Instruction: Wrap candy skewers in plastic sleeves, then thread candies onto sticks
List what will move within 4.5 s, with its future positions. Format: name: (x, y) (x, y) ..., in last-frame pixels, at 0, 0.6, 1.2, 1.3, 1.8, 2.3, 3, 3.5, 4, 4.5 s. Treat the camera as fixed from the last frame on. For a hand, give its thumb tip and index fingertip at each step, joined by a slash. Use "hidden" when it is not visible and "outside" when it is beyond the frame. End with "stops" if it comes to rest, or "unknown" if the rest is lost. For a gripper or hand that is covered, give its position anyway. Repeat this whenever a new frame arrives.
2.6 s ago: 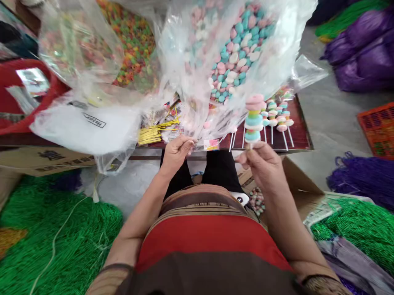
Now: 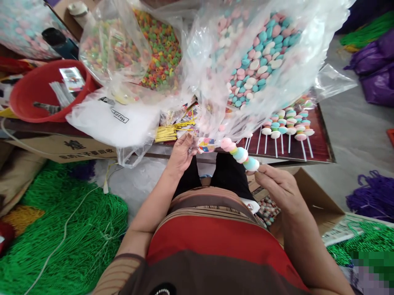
pastel candy skewer: (241, 155) (231, 159) (226, 150) (227, 150) (223, 143) (220, 144) (221, 147) (236, 139) (260, 131) (256, 132)
clear printed plastic sleeve: (203, 145) (208, 151) (206, 139) (207, 137) (204, 130) (206, 134) (212, 140) (233, 133) (259, 127) (255, 130)
left hand: (193, 130)/(193, 138) (199, 137)/(197, 144) (175, 126)/(206, 128) (171, 132)/(208, 130) (222, 138)/(218, 139) (224, 127)/(225, 135) (228, 139)/(223, 141) (262, 143)/(248, 137) (277, 148)/(256, 138) (274, 159)/(247, 158)
right hand: (254, 172)/(246, 175) (257, 167)/(253, 166) (244, 162)/(241, 161) (243, 161)/(240, 161) (239, 154)/(234, 157) (232, 155)/(224, 159) (234, 155)/(220, 163) (258, 162)/(232, 150) (283, 171)/(259, 140) (280, 171)/(250, 145)

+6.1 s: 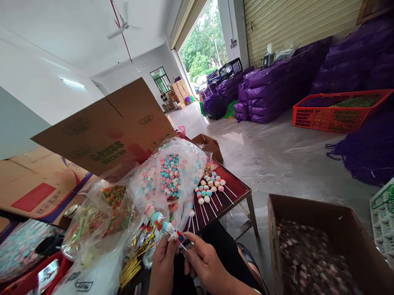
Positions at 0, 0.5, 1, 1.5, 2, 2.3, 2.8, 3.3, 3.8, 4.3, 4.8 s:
pastel candy skewer: (160, 222) (165, 218) (157, 223) (166, 229) (185, 233) (187, 233) (178, 235) (171, 235) (117, 251) (110, 261) (117, 258)
clear printed plastic sleeve: (161, 224) (165, 219) (158, 224) (166, 229) (185, 234) (187, 233) (178, 235) (171, 235) (117, 251) (110, 261) (117, 258)
left hand: (175, 236)/(177, 234) (166, 236)/(172, 233) (169, 232)/(171, 229) (177, 240)/(181, 250) unknown
right hand: (186, 249)/(178, 238) (184, 255)/(173, 245) (184, 253)/(178, 255) (184, 255)/(186, 263) (169, 250)/(168, 243) (170, 236)/(175, 230) (164, 233)/(172, 229) (160, 239)/(168, 232) (160, 215)/(159, 213) (165, 229)/(167, 234) (160, 223)/(163, 221)

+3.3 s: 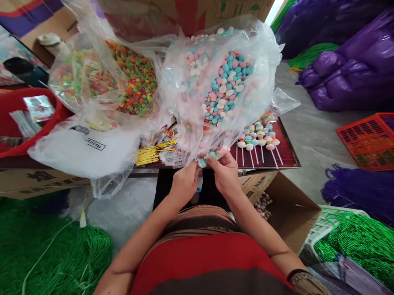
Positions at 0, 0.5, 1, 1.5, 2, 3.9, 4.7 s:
pastel candy skewer: (212, 157) (142, 135) (128, 139) (134, 140) (135, 140) (168, 138) (183, 146)
clear printed plastic sleeve: (212, 157) (142, 135) (128, 139) (134, 139) (135, 139) (168, 138) (183, 146)
gold twist tie: hidden hidden hidden hidden (179, 131) (171, 153) (179, 165)
left hand: (204, 166)/(202, 171) (153, 147)/(158, 156) (139, 151)/(144, 158) (143, 149)/(147, 157) (144, 151)/(149, 157) unknown
right hand: (208, 157)/(210, 152) (211, 131)/(207, 127) (188, 142)/(186, 146) (179, 132)/(180, 132) (179, 134)/(181, 136) (172, 155)/(170, 158) (177, 166)/(181, 166)

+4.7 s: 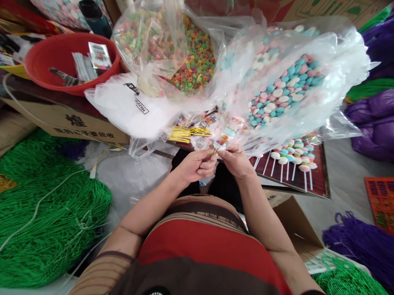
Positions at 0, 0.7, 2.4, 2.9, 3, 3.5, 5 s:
pastel candy skewer: (228, 134) (205, 154) (304, 244) hidden hidden hidden hidden
clear printed plastic sleeve: (228, 134) (205, 154) (304, 246) hidden hidden hidden hidden
gold twist tie: (216, 150) (203, 141) (307, 228) hidden hidden hidden hidden
left hand: (217, 146)/(211, 160) (196, 130)/(217, 136) (217, 166)/(226, 165) (205, 143)/(203, 142) (207, 143)/(204, 140) (208, 135)/(205, 140) (231, 158)/(216, 157)
right hand: (217, 150)/(215, 152) (214, 143)/(215, 149) (300, 216)/(307, 226) (257, 182)/(250, 179) (246, 182)/(239, 179) (242, 173)/(236, 171) (242, 154)/(237, 159)

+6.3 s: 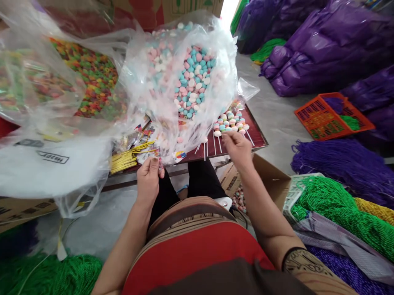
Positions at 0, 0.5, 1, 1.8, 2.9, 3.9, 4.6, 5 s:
clear printed plastic sleeve: (172, 157) (173, 156) (172, 158) (172, 167) (180, 169) (151, 152) (154, 155) (159, 157)
pastel candy skewer: (243, 121) (244, 121) (242, 128) (203, 160) (185, 170) (162, 161) (159, 162) (163, 163)
left hand: (158, 156)/(159, 166) (161, 157)/(162, 162) (157, 158)/(161, 161) (151, 167)/(160, 168) (155, 166)/(167, 160) (152, 154)/(163, 153) (128, 152)/(156, 142) (144, 144)/(159, 142)
right hand: (223, 135)/(220, 137) (252, 135)/(251, 136) (248, 145)/(249, 146) (224, 159)/(222, 161) (212, 167)/(214, 171) (183, 170)/(184, 179) (179, 178)/(180, 184) (178, 176)/(180, 184)

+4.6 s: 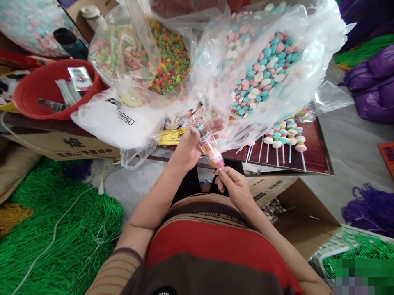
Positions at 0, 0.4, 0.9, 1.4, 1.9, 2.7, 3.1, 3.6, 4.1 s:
clear printed plastic sleeve: (206, 139) (210, 143) (214, 153) (208, 142) (214, 137) (207, 142) (220, 146) (245, 155) (200, 130)
pastel candy skewer: (209, 147) (213, 149) (216, 157) (210, 146) (215, 140) (207, 144) (220, 146) (246, 154) (201, 130)
left hand: (199, 129)/(214, 128) (213, 125)/(217, 129) (210, 123)/(216, 139) (210, 120)/(213, 126) (226, 155)/(216, 166) (221, 146)/(219, 153) (231, 166)/(227, 172) (234, 167)/(232, 170) (194, 143)/(191, 152)
right hand: (220, 170)/(216, 175) (221, 167)/(216, 176) (219, 167)/(217, 177) (218, 168)/(212, 173) (222, 164)/(218, 172) (215, 166)/(212, 173) (240, 161)/(234, 154) (231, 158)/(228, 154) (195, 137)/(196, 137)

